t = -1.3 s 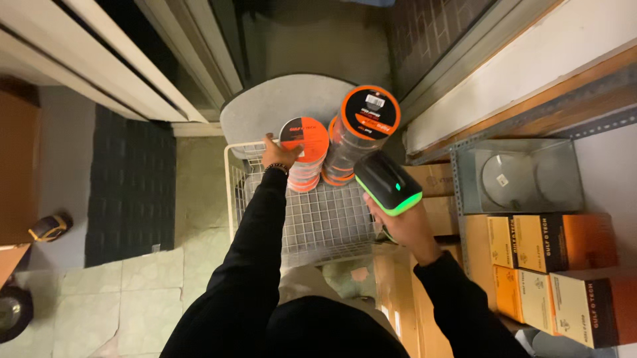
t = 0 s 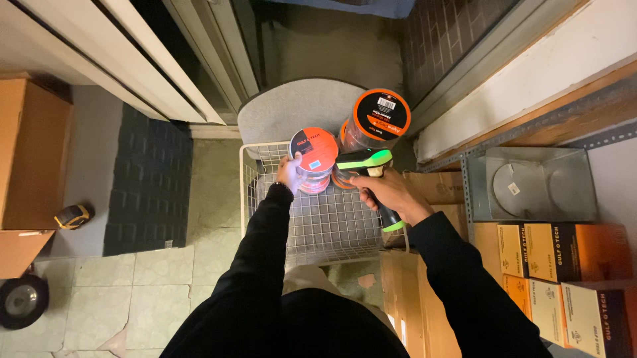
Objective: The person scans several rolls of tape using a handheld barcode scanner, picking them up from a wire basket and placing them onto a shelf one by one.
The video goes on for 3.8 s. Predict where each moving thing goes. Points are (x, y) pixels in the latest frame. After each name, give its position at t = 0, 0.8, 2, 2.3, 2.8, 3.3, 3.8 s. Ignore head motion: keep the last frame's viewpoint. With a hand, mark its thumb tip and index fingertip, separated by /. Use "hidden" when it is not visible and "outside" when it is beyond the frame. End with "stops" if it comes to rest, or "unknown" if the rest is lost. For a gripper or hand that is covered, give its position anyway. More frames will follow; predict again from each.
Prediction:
black and green barcode scanner: (370, 169) (370, 174) outside outside outside outside outside
foil tape roll with orange label: (314, 152) (314, 152) (619, 244) outside outside outside outside
left hand: (299, 152)/(298, 156) (298, 152)/(295, 155) (578, 226)/(590, 217) outside outside outside outside
right hand: (351, 180)/(359, 189) (350, 184)/(359, 194) outside outside outside outside outside

